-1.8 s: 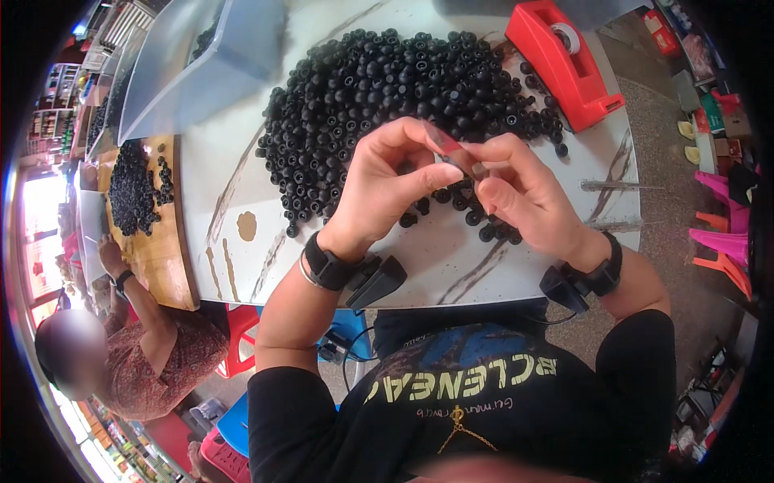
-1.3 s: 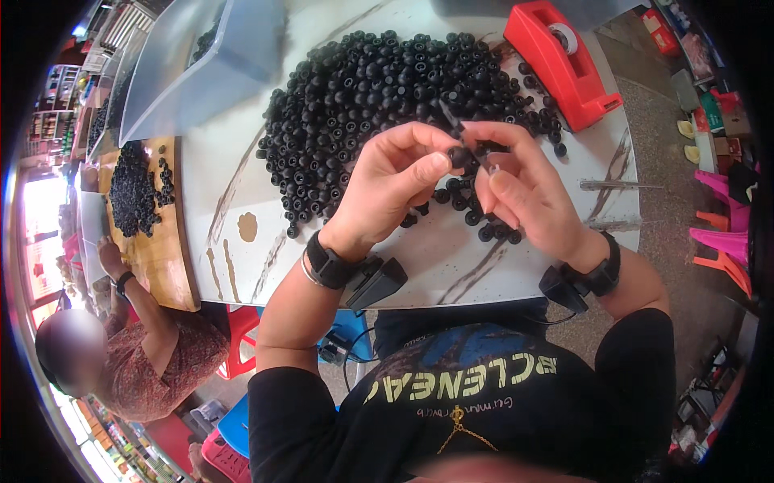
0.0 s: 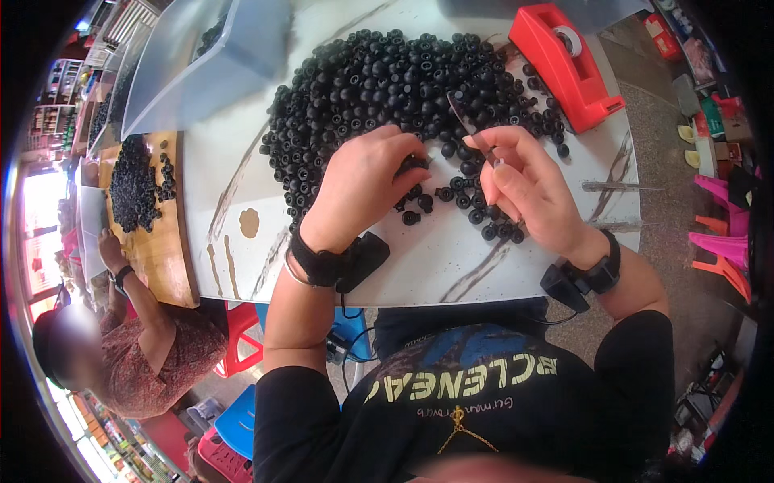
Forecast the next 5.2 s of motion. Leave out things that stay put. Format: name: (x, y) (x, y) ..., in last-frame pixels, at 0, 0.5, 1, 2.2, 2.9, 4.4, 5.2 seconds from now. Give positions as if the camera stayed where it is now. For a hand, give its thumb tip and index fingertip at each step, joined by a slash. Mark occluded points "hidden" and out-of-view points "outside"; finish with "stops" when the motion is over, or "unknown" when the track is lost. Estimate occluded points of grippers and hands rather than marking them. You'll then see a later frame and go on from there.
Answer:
small metal trimming knife: (483, 146) (478, 152) (486, 144) (471, 155) (489, 131) (491, 139) (468, 158)
black plastic cap: hidden (432, 184) (434, 177) (417, 157) hidden hidden hidden
black plastic cap: hidden (468, 195) (476, 193) (468, 161) (404, 132) hidden hidden
black plastic cap: hidden hidden hidden hidden hidden (474, 195) (465, 152)
left hand: (419, 172)/(420, 154) (477, 213)/(468, 190) (479, 208)/(473, 183) (462, 164)/(451, 155) (387, 130)/(420, 125) (477, 216)/(470, 190) (458, 162)/(445, 152)
right hand: (497, 172)/(476, 149) (486, 197)/(476, 154) (483, 194)/(479, 150) (490, 184)/(476, 158) (494, 171)/(473, 152) (482, 194)/(477, 158) (487, 184)/(470, 150)

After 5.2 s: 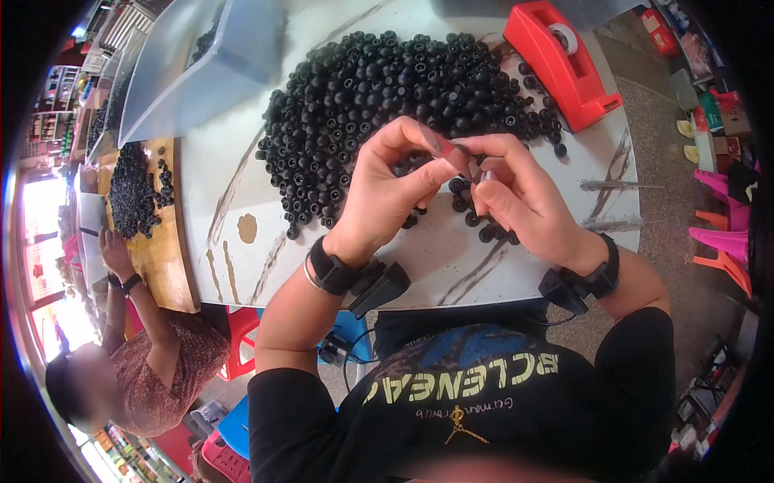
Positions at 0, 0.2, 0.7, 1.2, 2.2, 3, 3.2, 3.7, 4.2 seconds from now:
small metal trimming knife: (464, 162) (466, 164) (476, 144) (481, 141) (499, 143) (508, 128) (516, 129) (516, 125) (514, 119)
black plastic cap: (462, 156) (463, 156) (462, 162) (460, 163) (474, 190) (449, 151) (299, 72) hidden hidden
left hand: (455, 166)/(441, 156) (455, 168)/(441, 158) (457, 173)/(447, 161) (452, 169)/(449, 155) (465, 185)/(478, 181) (433, 138)/(449, 155) (270, 65)/(302, 73) outside (451, 193)/(466, 191)
right hand: (484, 188)/(466, 153) (483, 188)/(467, 158) (496, 165)/(472, 153) (500, 165)/(475, 155) (488, 193)/(487, 174) (495, 174)/(487, 152) (500, 167)/(490, 148) stops

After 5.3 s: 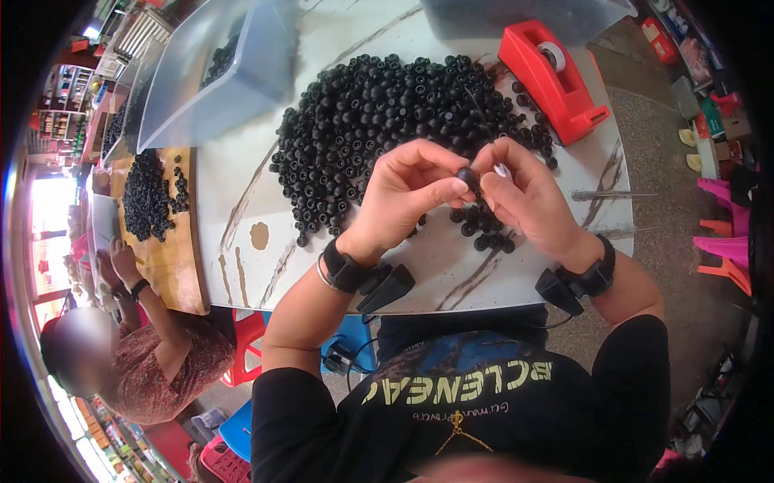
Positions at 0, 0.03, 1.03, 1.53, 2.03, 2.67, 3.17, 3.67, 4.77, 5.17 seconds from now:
small metal trimming knife: (491, 145) (489, 146) (465, 172) (464, 163) (460, 195) (479, 147) (478, 148) (481, 148) (463, 162) (458, 181)
black plastic cap: (467, 178) (465, 176) (458, 179) (455, 171) (457, 182) (459, 185) (449, 181) hidden hidden hidden
left hand: (460, 189)/(461, 169) (459, 186)/(459, 167) (450, 188)/(444, 175) (443, 177)/(446, 158) (437, 171)/(447, 169) (445, 182)/(454, 175) (441, 186)/(459, 169) (443, 174)/(457, 167) (455, 186)/(446, 165) (452, 186)/(440, 169)
right hand: (485, 179)/(479, 173) (487, 178)/(478, 172) (482, 186)/(463, 170) (485, 185)/(464, 156) (471, 212)/(457, 162) (494, 172)/(474, 149) (495, 170)/(474, 155) (496, 169)/(474, 155) (484, 183)/(467, 165) (475, 201)/(466, 169)

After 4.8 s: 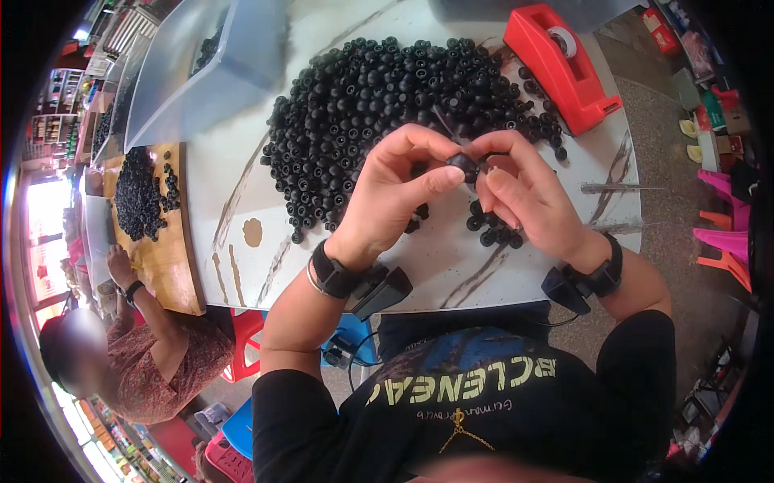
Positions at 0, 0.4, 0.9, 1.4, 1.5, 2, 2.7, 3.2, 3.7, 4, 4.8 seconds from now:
small metal trimming knife: (468, 152) (463, 172) (466, 166) (480, 139) (479, 138) (490, 125) (470, 150) (470, 147) (462, 164) (465, 174) (464, 182)
left hand: (460, 178)/(450, 155) (456, 177)/(443, 159) (458, 180)/(449, 164) (459, 174)/(458, 153) (454, 169)/(457, 151) (466, 183)/(462, 175) (458, 169)/(460, 155) (451, 169)/(449, 149) (454, 175)/(440, 156) (455, 178)/(441, 160) (447, 176)/(451, 164)
right hand: (491, 175)/(472, 155) (481, 195)/(471, 160) (485, 191)/(470, 167) (502, 160)/(477, 148) (502, 160)/(479, 149) (508, 147)/(481, 138) (492, 180)/(465, 154) (492, 175)/(471, 148) (481, 192)/(467, 154) (481, 194)/(468, 159) (487, 197)/(462, 151)

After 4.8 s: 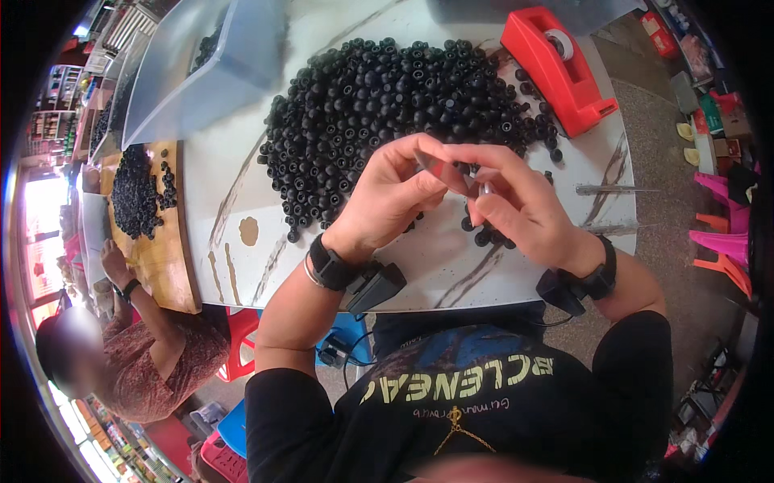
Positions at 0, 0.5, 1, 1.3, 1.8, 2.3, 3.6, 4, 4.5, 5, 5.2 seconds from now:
small metal trimming knife: (460, 182) (459, 183) (459, 184) (470, 147) (470, 147) (472, 143) (476, 147) (481, 146) (468, 159) (467, 150) (462, 153)
black plastic cap: (460, 171) (457, 172) (455, 174) (446, 167) (443, 160) (442, 163) hidden hidden hidden hidden hidden
black plastic cap: hidden hidden hidden hidden hidden hidden hidden (456, 179) (455, 172) (448, 161) (449, 163)
left hand: (443, 176)/(447, 164) (435, 170)/(447, 162) (442, 163)/(449, 168) (428, 148)/(446, 164) (426, 139)/(442, 157) (425, 151)/(436, 153) (466, 240)/(474, 222) (466, 196)/(462, 179) (451, 177)/(447, 167) (454, 171)/(445, 154) (450, 171)/(442, 153)
right hand: (483, 197)/(458, 151) (472, 204)/(456, 153) (471, 209)/(456, 163) (490, 179)/(466, 137) (491, 171)/(468, 151) (490, 168)/(468, 155) (489, 166)/(467, 155) (495, 166)/(470, 153) (489, 188)/(458, 160) (491, 179)/(466, 147) (482, 179)/(464, 153)

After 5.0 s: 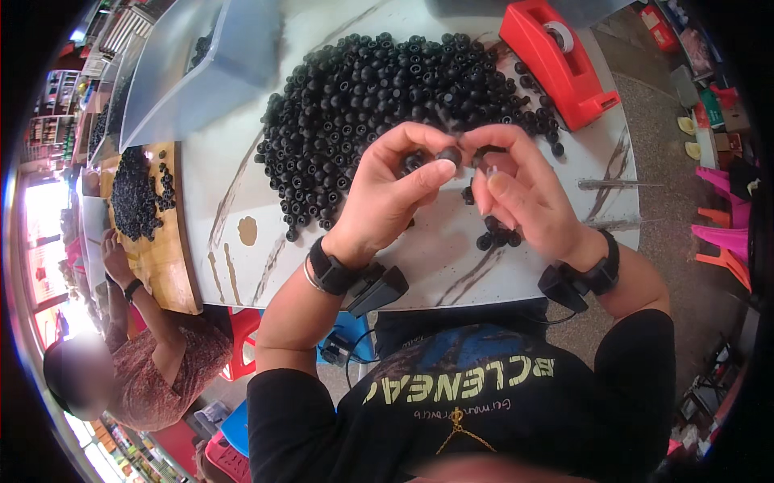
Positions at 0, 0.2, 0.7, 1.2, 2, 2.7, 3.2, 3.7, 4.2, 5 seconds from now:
small metal trimming knife: (468, 146) (463, 150) (459, 167) (461, 161) (487, 125) (488, 125) (488, 137) (477, 141) (463, 163) (468, 148)
black plastic cap: hidden hidden hidden hidden hidden (466, 202) (466, 182) (452, 165) (461, 159) (459, 165)
left hand: (454, 169)/(445, 151) (450, 168)/(442, 150) (452, 173)/(435, 157) (455, 174)/(441, 162) (405, 128)/(426, 132) (459, 214)/(466, 193) (470, 195)/(471, 172) (448, 174)/(449, 149) (454, 169)/(441, 155) (453, 174)/(445, 164)
right hand: (493, 176)/(467, 144) (484, 177)/(465, 149) (476, 195)/(465, 160) (481, 185)/(464, 161) (497, 160)/(472, 141) (496, 159)/(471, 144) (478, 190)/(474, 151) (497, 166)/(471, 152) (477, 192)/(467, 153) (491, 175)/(469, 159)

